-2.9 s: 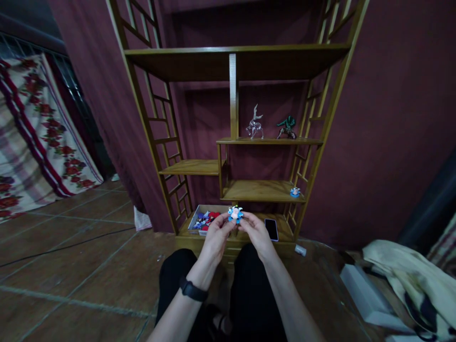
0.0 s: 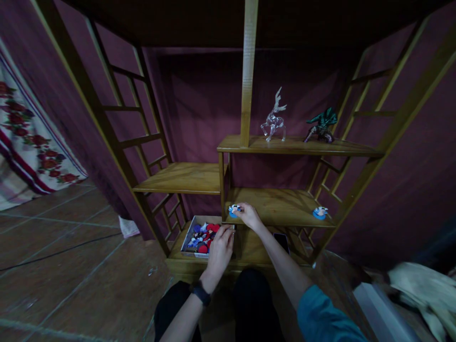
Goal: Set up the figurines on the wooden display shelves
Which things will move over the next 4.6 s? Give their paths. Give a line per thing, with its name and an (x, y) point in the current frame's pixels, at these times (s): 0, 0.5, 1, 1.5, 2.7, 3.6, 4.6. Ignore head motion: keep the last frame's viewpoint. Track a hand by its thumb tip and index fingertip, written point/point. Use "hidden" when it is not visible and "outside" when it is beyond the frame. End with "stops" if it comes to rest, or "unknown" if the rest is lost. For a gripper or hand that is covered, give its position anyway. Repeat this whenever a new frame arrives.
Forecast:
left hand: (232, 236)/(237, 232) (232, 237)/(238, 232) (232, 239)/(237, 235) (233, 235)/(238, 230) (238, 231)/(239, 216) (235, 233)/(239, 216) (203, 262)/(209, 256)

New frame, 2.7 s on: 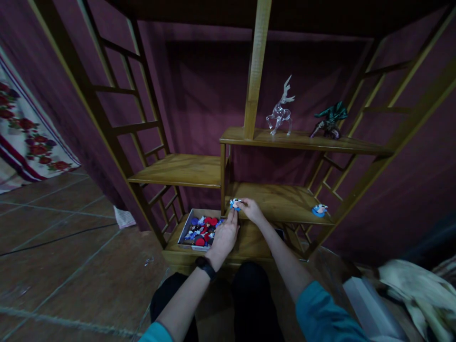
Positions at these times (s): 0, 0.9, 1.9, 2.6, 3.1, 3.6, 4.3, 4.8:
left hand: (237, 226)/(239, 211) (234, 228)/(238, 211) (200, 256)/(207, 250) (177, 235)/(180, 233) (179, 221)/(181, 220) (179, 220)/(180, 217) (185, 219)/(187, 216) (188, 219)/(189, 216)
right hand: (237, 203)/(235, 203) (236, 205)/(235, 202) (243, 199)/(239, 201) (229, 242)/(224, 237) (210, 235)/(203, 231) (196, 238)/(193, 235) (202, 236)/(197, 233) (206, 238)/(200, 235)

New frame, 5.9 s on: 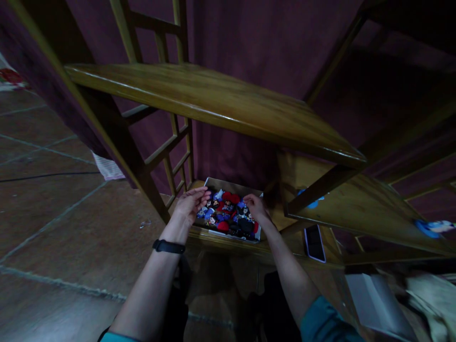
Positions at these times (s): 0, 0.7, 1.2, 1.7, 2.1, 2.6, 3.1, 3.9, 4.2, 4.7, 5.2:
white and blue cartoon figurine: hidden hidden hidden hidden (248, 213) (235, 209) (212, 196) (203, 189) stops
left hand: (206, 194)/(207, 189) (210, 195)/(212, 190) (212, 195)/(213, 190) (222, 201)/(224, 196) (225, 200)/(226, 197) (239, 210)/(237, 205) (218, 196)/(214, 194) (204, 191)/(202, 189) stops
right hand: (249, 202)/(242, 201) (253, 212)/(248, 209) (249, 218)/(247, 216) (251, 213)/(247, 209) (251, 217)/(246, 210) (233, 214)/(233, 207) (253, 197)/(249, 194) (243, 212)/(240, 209) (245, 207)/(241, 208) (225, 214)/(219, 215) (220, 219)/(216, 216)

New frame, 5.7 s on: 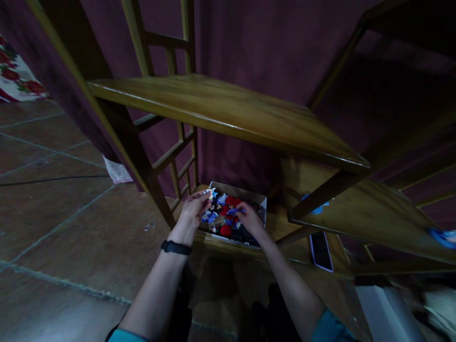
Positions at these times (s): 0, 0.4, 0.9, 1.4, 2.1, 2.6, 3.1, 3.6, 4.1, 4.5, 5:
white and blue cartoon figurine: (212, 194) (217, 196) (210, 193) (204, 192) (207, 193) (206, 193) (208, 193) (214, 197) (228, 201) (230, 202) (240, 202)
round blue figurine base: hidden hidden hidden hidden hidden (243, 228) (239, 223) (235, 217) (231, 212) (231, 211) (235, 209)
figurine with purple base: (233, 212) (241, 209) (216, 219) (216, 219) (216, 219) (216, 219) (216, 219) (216, 219) hidden hidden hidden
left hand: (212, 195)/(210, 193) (219, 196)/(216, 193) (209, 196)/(207, 192) (203, 195)/(203, 192) (205, 195)/(205, 192) (205, 195)/(204, 192) (207, 196)/(206, 193) (214, 198)/(213, 196) (229, 205)/(226, 201) (234, 207)/(231, 202) (234, 206)/(232, 202)
right hand: (237, 213)/(234, 211) (244, 211)/(245, 206) (247, 201)/(246, 196) (249, 238)/(238, 241) (245, 232)/(244, 227) (248, 225)/(245, 226) (245, 228)/(243, 226) (238, 215)/(236, 213) (234, 210)/(234, 207) (234, 210)/(233, 205) (241, 203)/(241, 200)

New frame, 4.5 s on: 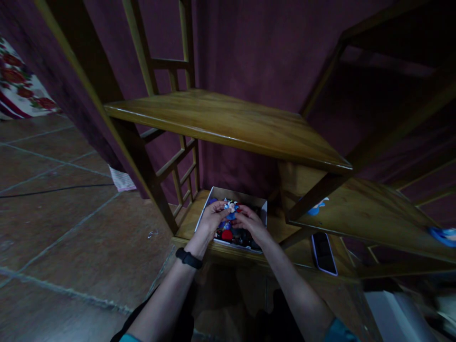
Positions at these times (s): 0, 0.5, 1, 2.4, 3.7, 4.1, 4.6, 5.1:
white and blue cartoon figurine: (231, 206) (240, 205) (237, 206) (235, 207) (233, 204) (236, 205) (235, 207) (233, 209)
right hand: (235, 213)/(234, 209) (242, 206)/(241, 204) (239, 207)/(238, 204) (236, 209)/(234, 207) (242, 205)/(240, 198) (238, 206)/(235, 203) (237, 209)/(234, 207) (237, 211)/(234, 210)

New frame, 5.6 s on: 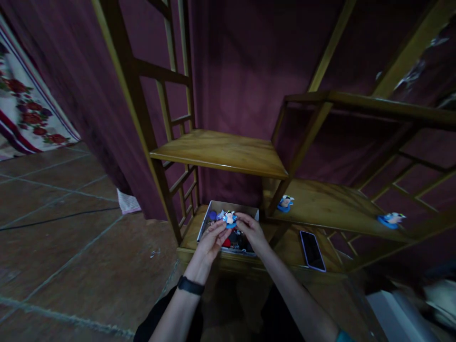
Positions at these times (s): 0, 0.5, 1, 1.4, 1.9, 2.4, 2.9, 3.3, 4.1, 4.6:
white and blue cartoon figurine: (229, 219) (233, 246) (290, 317) (310, 320) (317, 279) (285, 261) (278, 253) (277, 260) (281, 269) (268, 258)
round blue figurine base: (231, 224) (243, 248) (313, 321) (329, 330) (325, 291) (288, 274) (279, 264) (269, 267) (272, 275) (270, 269)
left hand: (227, 226)/(224, 221) (238, 256)/(233, 243) (300, 335)/(285, 292) (324, 337)/(307, 304) (334, 300)/(311, 272) (289, 275)/(275, 257) (287, 275)/(270, 249) (279, 283)/(264, 251) (283, 294)/(265, 259) (266, 274)/(257, 262)
right hand: (238, 222)/(235, 215) (244, 265)/(244, 236) outside/(310, 290) outside/(323, 298) (338, 297)/(322, 278) (302, 282)/(291, 258) (289, 273)/(281, 251) (283, 270)/(275, 250) (284, 278)/(275, 257) (285, 272)/(274, 255)

